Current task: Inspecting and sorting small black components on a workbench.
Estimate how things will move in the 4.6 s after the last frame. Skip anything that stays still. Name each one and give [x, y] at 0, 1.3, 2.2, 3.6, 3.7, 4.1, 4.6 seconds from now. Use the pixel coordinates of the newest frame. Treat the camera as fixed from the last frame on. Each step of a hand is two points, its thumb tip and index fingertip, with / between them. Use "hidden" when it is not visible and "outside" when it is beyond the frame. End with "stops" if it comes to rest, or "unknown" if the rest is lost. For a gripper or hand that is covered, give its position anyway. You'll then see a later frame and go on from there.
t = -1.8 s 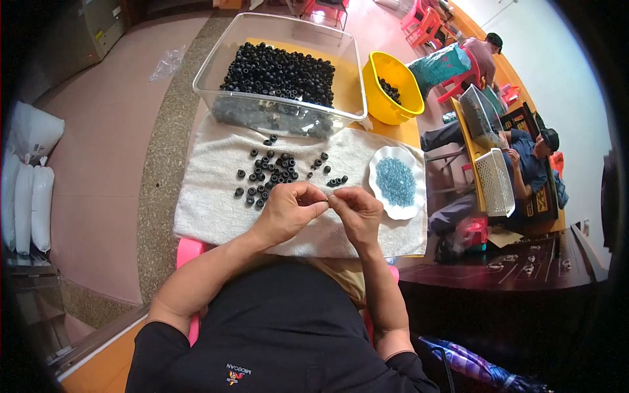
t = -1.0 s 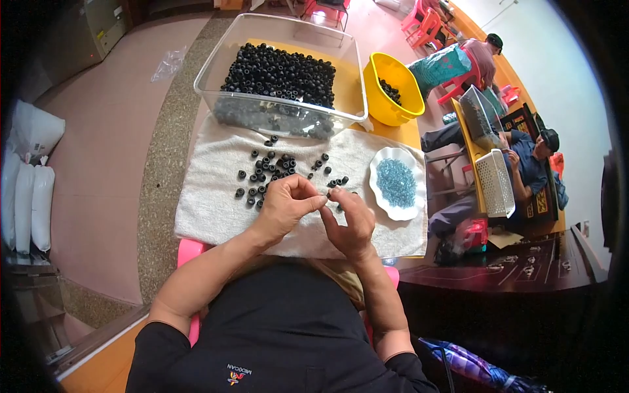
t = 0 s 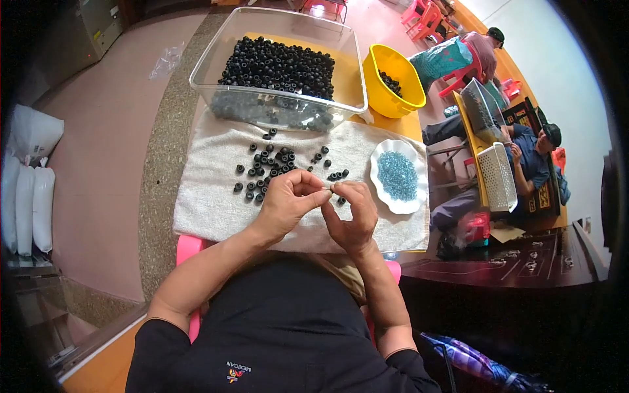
black plastic cap: [331, 187] [337, 192] [333, 190] [334, 202] [335, 204] [334, 201] [337, 196]
left hand: [326, 196]/[322, 188] [329, 195]/[331, 192] [327, 196]/[327, 187] [329, 207]/[329, 199] [331, 207]/[330, 200] [329, 206]/[329, 199] [330, 203]/[330, 194]
right hand: [327, 200]/[338, 186] [335, 198]/[348, 186] [336, 202]/[338, 187] [337, 206]/[340, 201] [338, 206]/[339, 201] [339, 204]/[341, 202] [343, 198]/[341, 190]

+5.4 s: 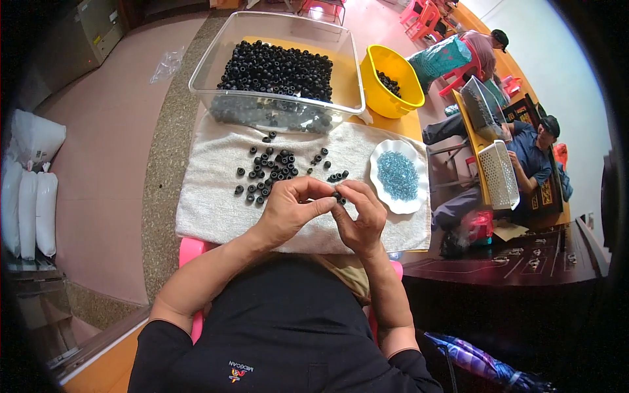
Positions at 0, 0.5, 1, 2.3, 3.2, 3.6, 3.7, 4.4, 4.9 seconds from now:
black plastic cap: [336, 196] [346, 193] [350, 192] hidden hidden hidden hidden hidden hidden
black plastic cap: [327, 164] [327, 164] [327, 164] [327, 164] [330, 165] [332, 166] [330, 177] [330, 199] [329, 202]
left hand: [331, 203]/[332, 192] [336, 211]/[335, 194] [335, 213]/[335, 197] [340, 224]/[340, 216] [342, 224]/[342, 219] [329, 201]/[329, 197] [324, 193]/[325, 190] [321, 194]/[323, 194] [320, 197]/[320, 194]
right hand: [333, 203]/[340, 187] [342, 197]/[351, 184] [347, 197]/[355, 184] [335, 171]/[336, 161] [333, 172]/[327, 162] [335, 172]/[333, 162] [335, 183]/[332, 172] [326, 206]/[329, 191] [325, 209]/[328, 195]

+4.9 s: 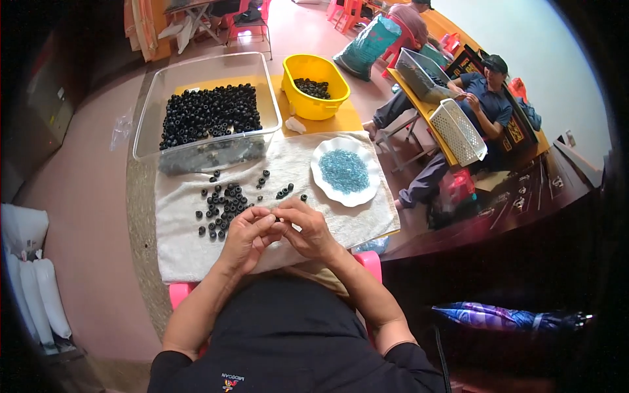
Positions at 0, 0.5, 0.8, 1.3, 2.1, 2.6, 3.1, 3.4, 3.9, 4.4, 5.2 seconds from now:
black plastic cap: [276, 218] [279, 224] [287, 230] [287, 232] hidden hidden hidden hidden hidden hidden hidden
left hand: [269, 216]/[269, 213] [273, 221]/[273, 217] [278, 227]/[277, 218] [281, 231]/[278, 223] stops
right hand: [278, 225]/[276, 211] [280, 231]/[281, 216] [283, 234]/[282, 222] [284, 239]/[289, 229] [347, 209]/[347, 194] [345, 208]/[345, 197] [343, 207]/[345, 192] [341, 208]/[344, 195] [340, 208]/[345, 196] [332, 203]/[335, 189] [335, 201]/[334, 198]

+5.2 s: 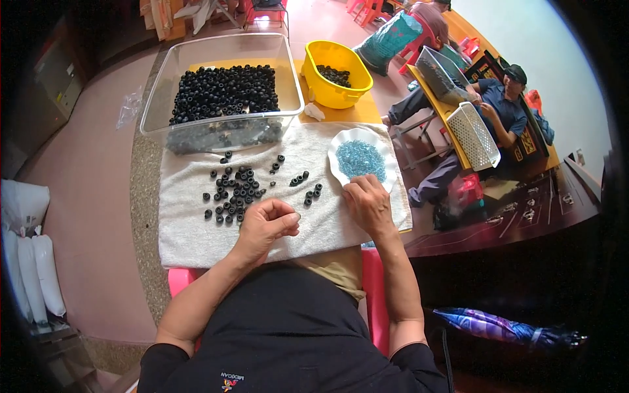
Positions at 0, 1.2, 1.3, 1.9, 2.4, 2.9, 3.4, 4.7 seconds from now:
black plastic cap: hidden [306, 219] [305, 222] [283, 205] [263, 188] [261, 186] [264, 189] [273, 194]
tiny black insert: [272, 184] [272, 184] [272, 184] [272, 184] [272, 184] hidden hidden [280, 196]
left hand: [295, 216]/[293, 214] [300, 222]/[301, 219] [299, 224]/[301, 219] [301, 232]/[298, 227] [258, 189]/[255, 188] [254, 184]/[251, 184] [258, 188]/[253, 187] [268, 193]/[263, 190]
right hand: [349, 194]/[350, 190] [314, 220]/[314, 217] [310, 224]/[309, 222] [308, 231]/[305, 229] [300, 195]/[297, 187] [279, 188]/[278, 186] [276, 191]/[274, 188] [284, 204]/[284, 198]

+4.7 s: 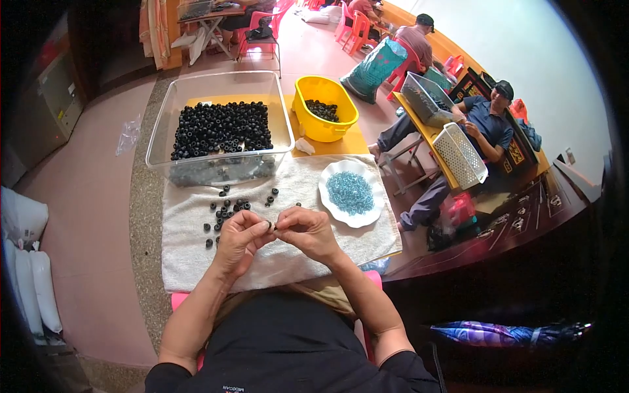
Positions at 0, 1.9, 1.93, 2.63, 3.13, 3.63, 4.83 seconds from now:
black plastic cap: [268, 225] [287, 238] [287, 238] [285, 233] [287, 231] [289, 236] hidden
tiny black insert: [275, 227] [288, 237] [288, 237] hidden hidden hidden hidden
left hand: [264, 224]/[259, 221] [280, 239]/[276, 237] [280, 238]/[276, 237] [279, 234]/[274, 235] [281, 235]/[272, 235] [283, 236]/[278, 236] [309, 261]/[301, 262]
right hand: [279, 234]/[279, 229] [290, 241]/[289, 232] [290, 241]/[288, 232] [292, 236]/[288, 228] [286, 241]/[287, 223] [288, 242]/[287, 226] [283, 213]/[279, 202]

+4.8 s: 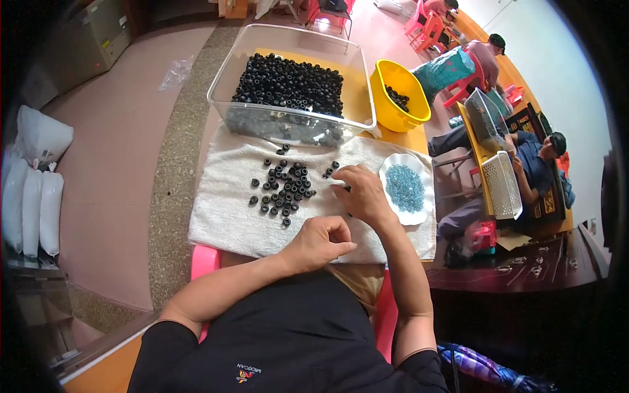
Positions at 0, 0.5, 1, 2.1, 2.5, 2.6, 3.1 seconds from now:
left hand: [354, 245]/[345, 244] [354, 238]/[341, 239] [347, 224]/[337, 226] [335, 207]/[334, 207] [334, 207]/[332, 210] [335, 208]/[333, 210] [338, 213]/[339, 213]
right hand: [338, 189]/[337, 176] [331, 183]/[328, 173] [339, 181]/[339, 172] [335, 219]/[338, 205] [337, 220]/[343, 211] [337, 221]/[344, 212] [385, 213]/[394, 202]

